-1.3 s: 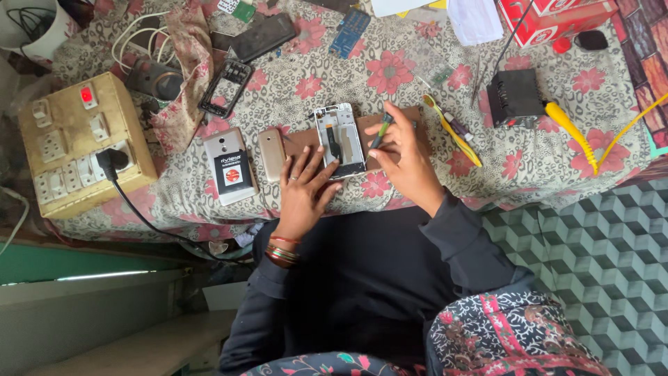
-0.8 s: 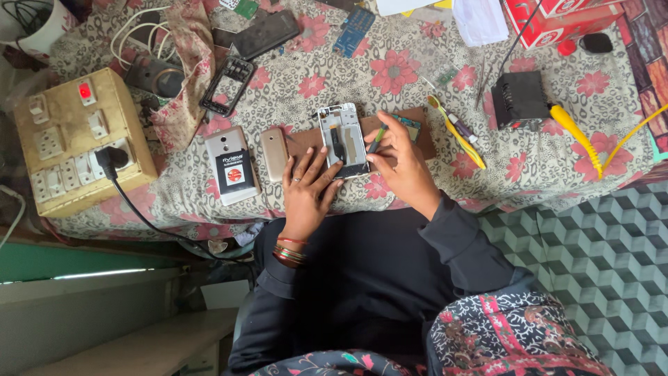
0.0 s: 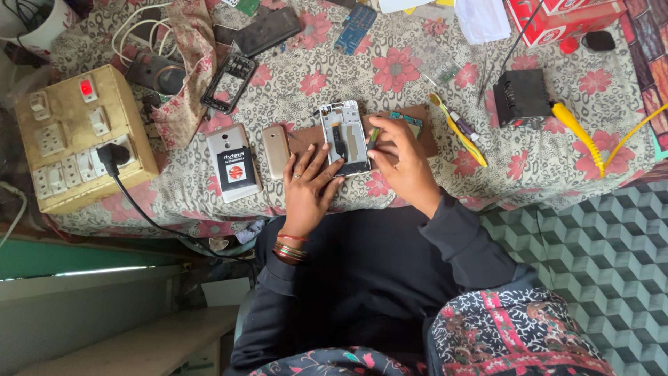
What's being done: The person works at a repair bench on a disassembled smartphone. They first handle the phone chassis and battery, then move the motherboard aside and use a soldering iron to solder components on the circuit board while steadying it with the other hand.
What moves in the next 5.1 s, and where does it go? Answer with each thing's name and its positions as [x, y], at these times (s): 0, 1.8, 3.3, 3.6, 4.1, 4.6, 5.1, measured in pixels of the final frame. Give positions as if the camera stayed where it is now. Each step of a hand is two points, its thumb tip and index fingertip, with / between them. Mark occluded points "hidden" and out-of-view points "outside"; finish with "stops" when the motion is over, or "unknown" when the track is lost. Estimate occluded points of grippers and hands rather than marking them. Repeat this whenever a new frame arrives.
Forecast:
green and black screwdriver: [373, 139] [459, 131] [461, 128] [462, 129] [466, 131] stops
right hand: [371, 152]/[375, 119] [452, 147]/[468, 116] [455, 144]/[470, 112] [455, 143]/[470, 113] [454, 148]/[476, 117] stops

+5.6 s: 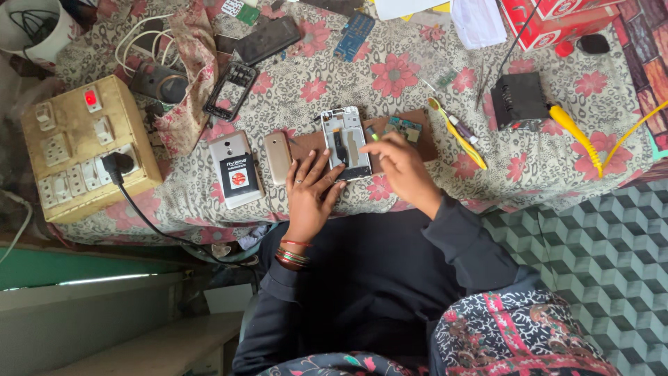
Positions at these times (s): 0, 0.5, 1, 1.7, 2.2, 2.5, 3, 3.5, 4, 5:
white phone chassis: [345, 143] [345, 143] [345, 143] [345, 143] [345, 143] [363, 146] stops
green and black screwdriver: [375, 137] [381, 153] [387, 154] [387, 150] [386, 145] [385, 142] [385, 137] [440, 109] [443, 95] [450, 109]
small black speaker module: [356, 171] [356, 171] [378, 181] [304, 165] [295, 157] stops
teal phone motherboard: [404, 129] [404, 129] [404, 129] [404, 129] [404, 129] [404, 129] [404, 129] [420, 129] [409, 135] [409, 135]
left hand: [343, 185]/[342, 166] [368, 192]/[363, 177] [372, 189]/[369, 176] [305, 173]/[293, 166] [346, 177]/[335, 162] [367, 182]/[360, 159] [371, 183]/[359, 158] [368, 184]/[357, 161] [368, 185]/[358, 161] [361, 189]/[358, 169]
right hand: [383, 156]/[365, 147] [390, 171]/[372, 161] [397, 172]/[379, 161] [396, 168]/[377, 158] [396, 162]/[377, 154] [396, 160]/[377, 153] [395, 155]/[379, 148] [429, 143]/[432, 111] [446, 130]/[433, 103] [455, 138]/[447, 113]

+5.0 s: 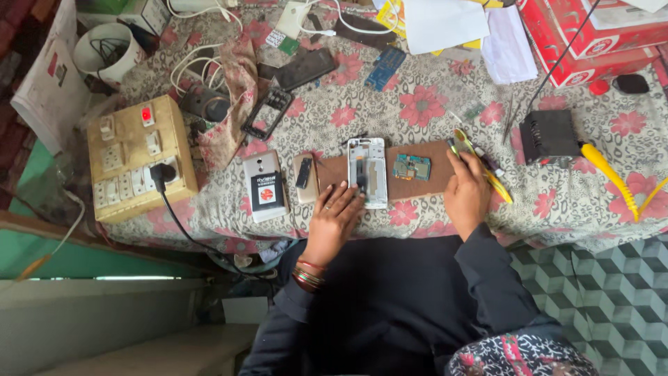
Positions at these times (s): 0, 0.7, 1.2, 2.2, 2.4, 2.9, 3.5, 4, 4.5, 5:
white phone chassis: [367, 172] [363, 177] [319, 174] [285, 178] [282, 177] [267, 183] stops
green and black screwdriver: [454, 149] [452, 142] [454, 145] [456, 153] [451, 155] [441, 153] [440, 174] stops
teal phone motherboard: [411, 167] [411, 167] [411, 167] [411, 167] [411, 167] [402, 172] [362, 193] [358, 186] [365, 184] [365, 184]
yellow toothbrush: [484, 168] [484, 168] [484, 168] [484, 168] [484, 168] [484, 168] [484, 168] [460, 181] [409, 202] [457, 184]
left hand: [362, 214]/[361, 195] [350, 211]/[352, 198] [301, 211]/[318, 186] [283, 215]/[292, 191] [290, 212]/[294, 185] [406, 204]/[400, 173] [365, 223]/[355, 197] [360, 214]/[349, 193] [345, 209]/[338, 195] [353, 205]/[349, 190]
right hand: [457, 176]/[450, 152] [456, 169]/[448, 147] [460, 173]/[452, 151] [462, 181]/[455, 161] [457, 180]/[451, 162] [446, 176]/[443, 162] [483, 190]/[486, 178] [480, 195]/[481, 179] [438, 217]/[434, 204] [481, 194]/[482, 183]

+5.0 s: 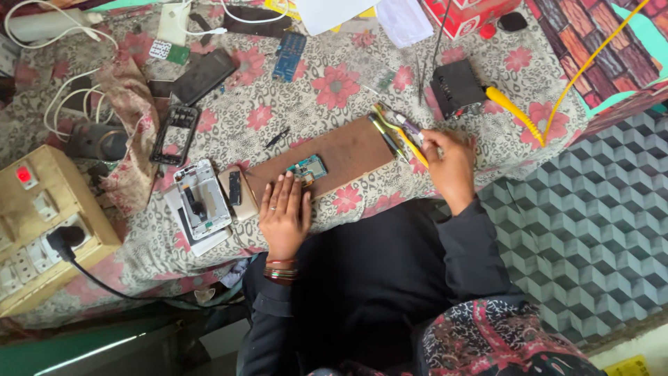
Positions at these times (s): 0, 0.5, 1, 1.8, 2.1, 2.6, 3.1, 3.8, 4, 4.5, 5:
green and black screwdriver: [386, 137] [386, 137] [386, 137] [388, 132] [376, 133] [307, 230] [281, 195] [275, 189] [276, 191] [279, 196] [284, 195]
yellow soldering iron: [500, 99] [505, 96] [533, 118] [405, 132] [410, 140] [344, 222] [370, 151] [348, 132] [346, 132] [349, 138] [355, 152]
left hand: [306, 193]/[297, 178] [311, 187]/[308, 171] [314, 190]/[309, 175] [310, 195]/[309, 181] [307, 195]/[307, 179] [313, 237]/[317, 230] [282, 194]/[280, 183] [274, 182]/[273, 173] [275, 184]/[275, 175] [278, 189]/[279, 180] [283, 190]/[285, 183]
right hand: [431, 144]/[429, 133] [508, 108]/[525, 97] [550, 121]/[548, 114] [399, 149]/[407, 139] [389, 161]/[394, 148] [334, 235]/[327, 216] [385, 137]/[376, 133] [350, 122]/[344, 119] [347, 123]/[343, 121] [346, 130]/[341, 126] [351, 156]/[350, 145]

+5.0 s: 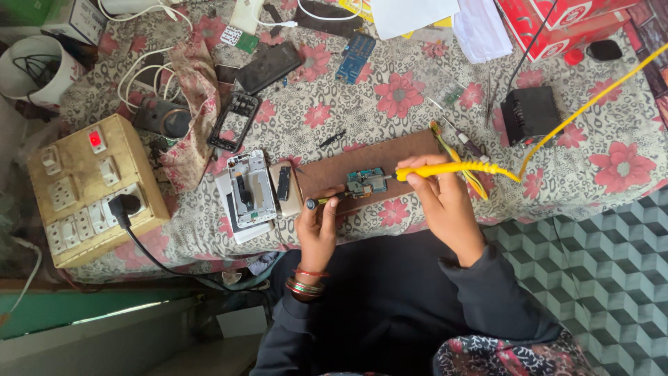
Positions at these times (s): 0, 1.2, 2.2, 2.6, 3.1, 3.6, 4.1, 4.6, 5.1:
yellow soldering iron: [413, 172] [426, 199] [431, 197] [428, 196] [432, 195] [438, 186] [438, 192] [418, 177] [396, 175]
right hand: [411, 178]/[412, 166] [423, 202]/[426, 193] [428, 200]/[434, 192] [426, 199]/[430, 191] [430, 197]/[434, 189] [434, 187]/[440, 180] [436, 194]/[442, 186] [413, 179]/[416, 171] [391, 180]/[392, 171]

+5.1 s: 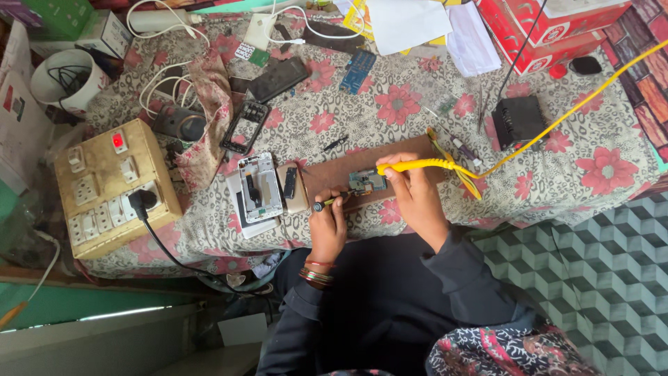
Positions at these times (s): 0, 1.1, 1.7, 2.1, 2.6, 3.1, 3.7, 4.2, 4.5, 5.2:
yellow soldering iron: [394, 167] [388, 168] [399, 172] [409, 180] [402, 175] [400, 173] [437, 174] [438, 179] [431, 177] [428, 178]
right hand: [389, 172]/[390, 164] [382, 173]/[385, 164] [394, 177]/[394, 168] [405, 182]/[407, 175] [397, 179]/[398, 170] [396, 177]/[397, 167] [436, 172]/[437, 166] [438, 178]/[441, 171] [432, 178]/[435, 171] [426, 180]/[427, 172]

